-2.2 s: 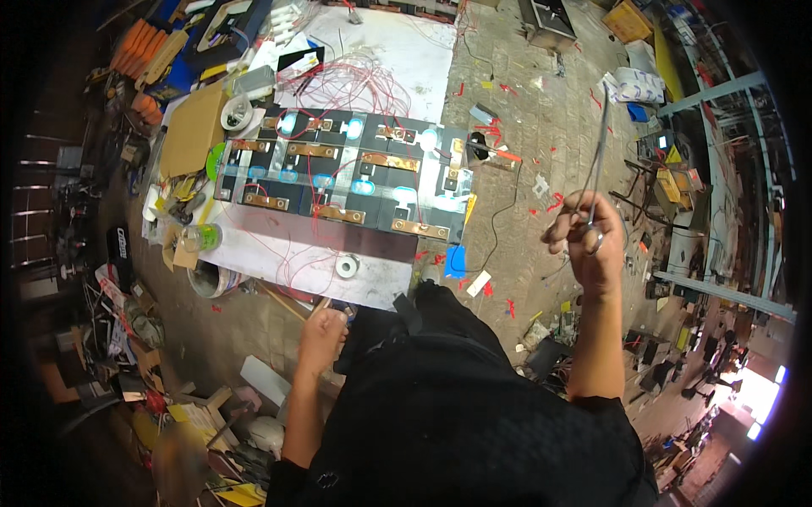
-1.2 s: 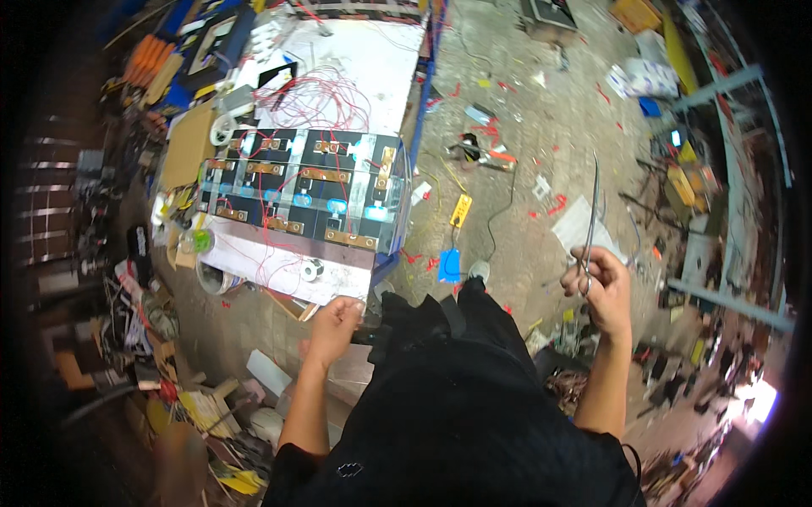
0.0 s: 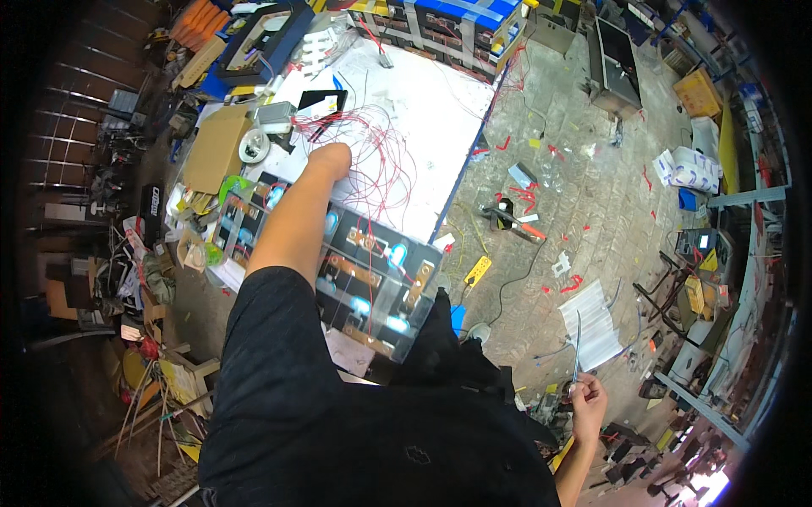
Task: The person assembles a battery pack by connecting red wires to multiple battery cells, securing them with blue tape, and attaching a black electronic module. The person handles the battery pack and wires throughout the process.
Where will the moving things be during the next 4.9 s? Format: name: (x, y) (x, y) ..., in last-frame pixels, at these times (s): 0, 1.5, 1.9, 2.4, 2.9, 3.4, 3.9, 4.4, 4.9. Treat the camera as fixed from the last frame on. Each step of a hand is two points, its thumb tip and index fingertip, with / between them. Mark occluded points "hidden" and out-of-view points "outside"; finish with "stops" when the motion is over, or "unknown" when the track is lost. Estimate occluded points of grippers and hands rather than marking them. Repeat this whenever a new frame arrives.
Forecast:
bundle of red wires: (368, 155) (354, 145) stops
long metal scissor forceps: (576, 361) (452, 200) (312, 283) (245, 391) (195, 293) (217, 217) (227, 166) hidden hidden
left hand: (340, 168)/(341, 167) (285, 170)/(291, 173) (332, 286)/(342, 280) (261, 390)/(268, 386) (207, 297)/(214, 294) (226, 221)/(230, 221) (226, 176)/(230, 178) (224, 264)/(232, 266) (287, 363)/(285, 368)
right hand: (573, 385)/(578, 377) (459, 227)/(465, 214) (372, 350)/(362, 310) (512, 393)/(509, 379) (504, 410)/(508, 398) (444, 416)/(452, 403) (453, 427)/(461, 417) (391, 408)/(401, 395) (353, 395)/(356, 378)

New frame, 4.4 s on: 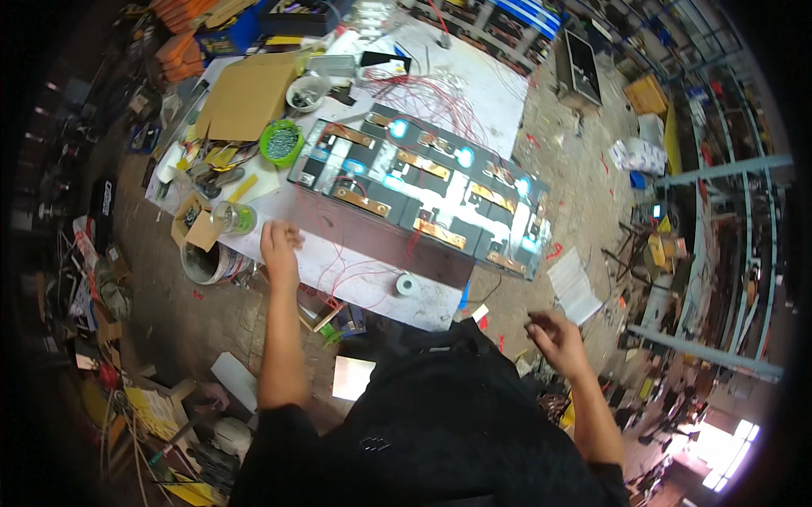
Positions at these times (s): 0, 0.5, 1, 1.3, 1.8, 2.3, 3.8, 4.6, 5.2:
bundle of red wires: (429, 104) (429, 104) (429, 104) (434, 100) (425, 119) (280, 149) (432, 97) (425, 114) (416, 119)
left hand: (276, 221)/(286, 224) (328, 351)/(325, 359) (347, 310)/(322, 306) (342, 307)/(340, 310) (183, 366)/(178, 356) unknown
right hand: (532, 329)/(531, 317) (511, 320)/(506, 305) (538, 340)/(534, 328) (535, 345)/(531, 334) (509, 327)/(502, 306) (244, 352)/(121, 237) outside (441, 94)/(440, 94) (380, 103)/(383, 106)

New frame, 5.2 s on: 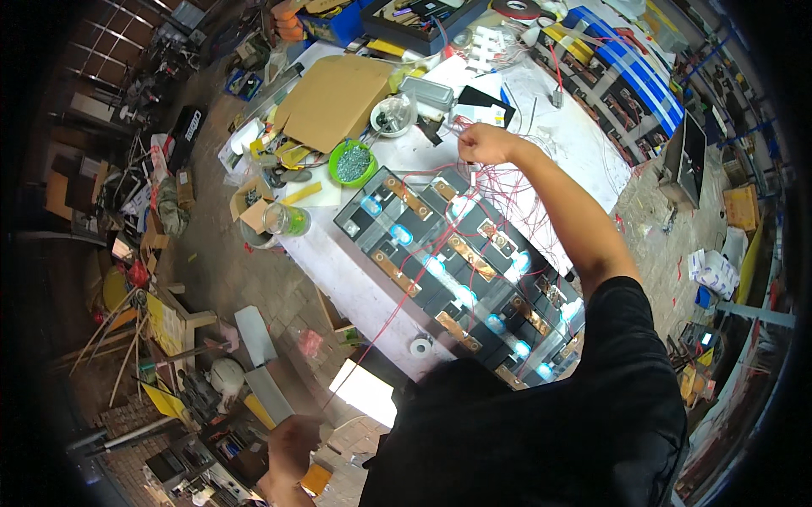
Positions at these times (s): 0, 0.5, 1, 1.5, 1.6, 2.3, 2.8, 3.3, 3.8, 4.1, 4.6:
bundle of red wires: (495, 188) (514, 187) (503, 168) (488, 167) (488, 165) (580, 172) (595, 192) (534, 178) (442, 158) (450, 146) (443, 168)
left hand: (313, 426)/(318, 422) (308, 406)/(315, 404) (307, 395)/(313, 395) (327, 395)/(334, 394) (329, 394)/(335, 393) (288, 376)/(294, 373) (274, 398)/(278, 393) (263, 415)/(271, 413) (226, 400)/(235, 400) (226, 382)/(237, 381) (212, 362)/(222, 365)
right hand: (464, 156)/(467, 158) (499, 178)/(487, 170) (494, 104)/(492, 110) (461, 128)/(470, 126) (463, 124)/(471, 124) (638, 88)/(632, 87) (628, 80)/(624, 81) (534, 47)/(538, 50) (420, 84)/(425, 83) (396, 124)/(397, 123) (397, 148)/(398, 142)

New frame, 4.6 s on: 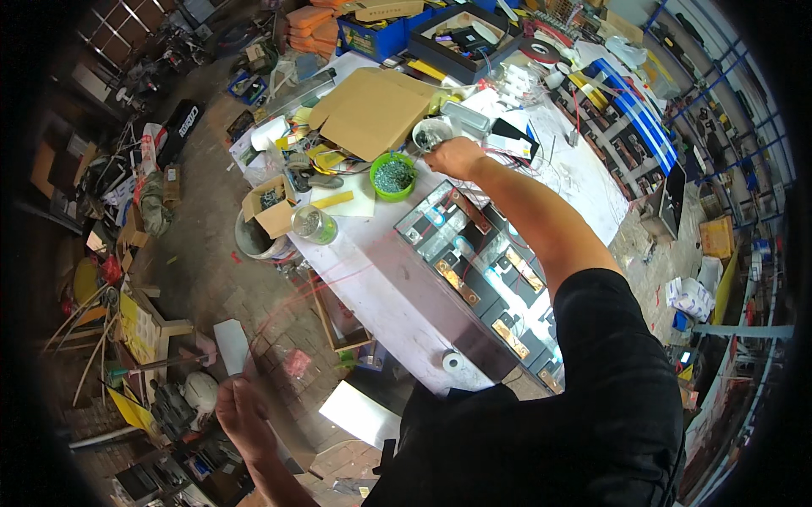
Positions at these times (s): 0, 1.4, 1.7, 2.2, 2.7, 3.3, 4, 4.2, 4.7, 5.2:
bundle of red wires: (488, 190) (553, 207) stops
small white solder spool: (452, 361) (452, 361) (452, 361) (452, 361) (451, 357) (364, 286) stops
left hand: (234, 381)/(246, 384) (598, 156)/(575, 113) (473, 289)/(460, 270) (417, 393)/(409, 386) (462, 358)/(443, 342) (372, 288)/(342, 272) (406, 383)/(404, 372) (418, 384)/(416, 372) (434, 375)/(431, 359) (422, 343)/(403, 319)
right hand: (435, 168)/(435, 162) (660, 300)/(653, 293) (630, 326)/(623, 319) (604, 355)/(599, 347) (571, 437)/(568, 431) (558, 452)/(554, 448) (564, 425)/(555, 424) (556, 437)/(549, 435) (580, 401)/(565, 399) (589, 340)/(568, 340)

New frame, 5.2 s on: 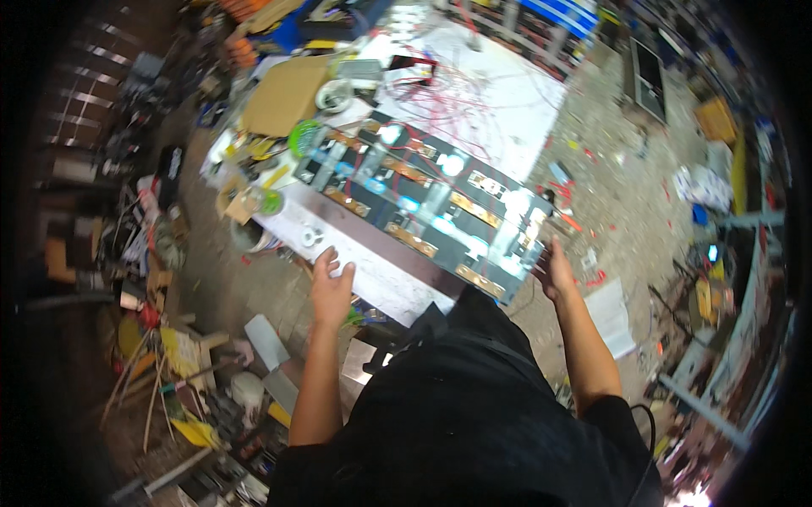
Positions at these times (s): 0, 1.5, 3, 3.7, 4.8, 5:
left hand: (350, 267)/(332, 250) (329, 158)/(299, 146) (328, 127)/(327, 140) (298, 200)/(281, 199) (339, 124)/(320, 134) (335, 123)/(319, 132)
right hand: (554, 236)/(538, 243) (553, 233)/(527, 235) (537, 234)/(519, 233) (546, 224)/(527, 225) stops

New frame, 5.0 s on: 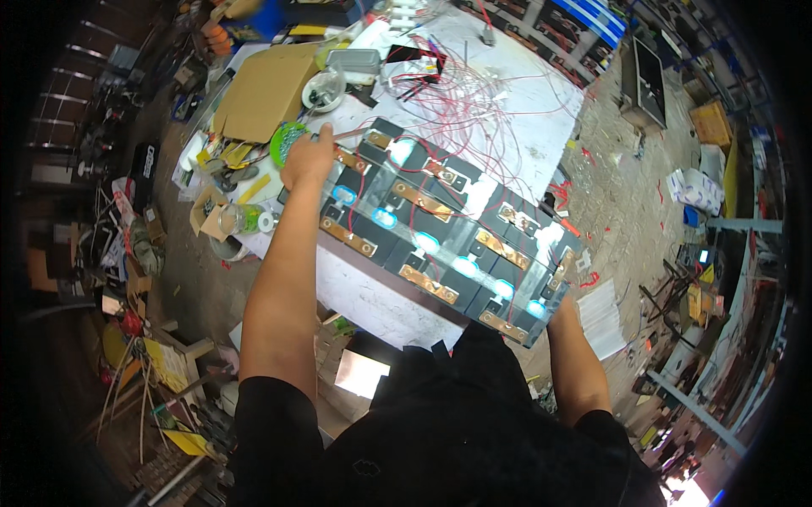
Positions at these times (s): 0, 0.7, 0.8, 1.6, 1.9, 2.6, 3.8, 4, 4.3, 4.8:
battery pack with blue sides and copper bars: (438, 231) (438, 231) (438, 231) (438, 231) (431, 256) (401, 299) (387, 315) (386, 308) (375, 305) (363, 297)
small clear plastic bag: (477, 96) (477, 96) (477, 96) (477, 96) (477, 96) (477, 96) (477, 96) (461, 85) (489, 82) (489, 82)
left hand: (328, 128)/(308, 138) (325, 132)/(316, 141) (325, 133)/(315, 143) (320, 129)/(319, 141) (287, 175)/(291, 171) (241, 264)/(261, 243) (330, 277)/(293, 257) (326, 283)/(293, 263) (325, 286)/(297, 267) (323, 289)/(298, 268)
right hand: (561, 248)/(537, 245) (564, 249)/(538, 246) (564, 250)/(537, 246) (574, 246)/(545, 242) (571, 272)/(540, 264) (547, 323)/(522, 309) (506, 88)/(508, 83) (446, 81)/(457, 67) (430, 65)/(440, 51) (424, 79)/(439, 53)

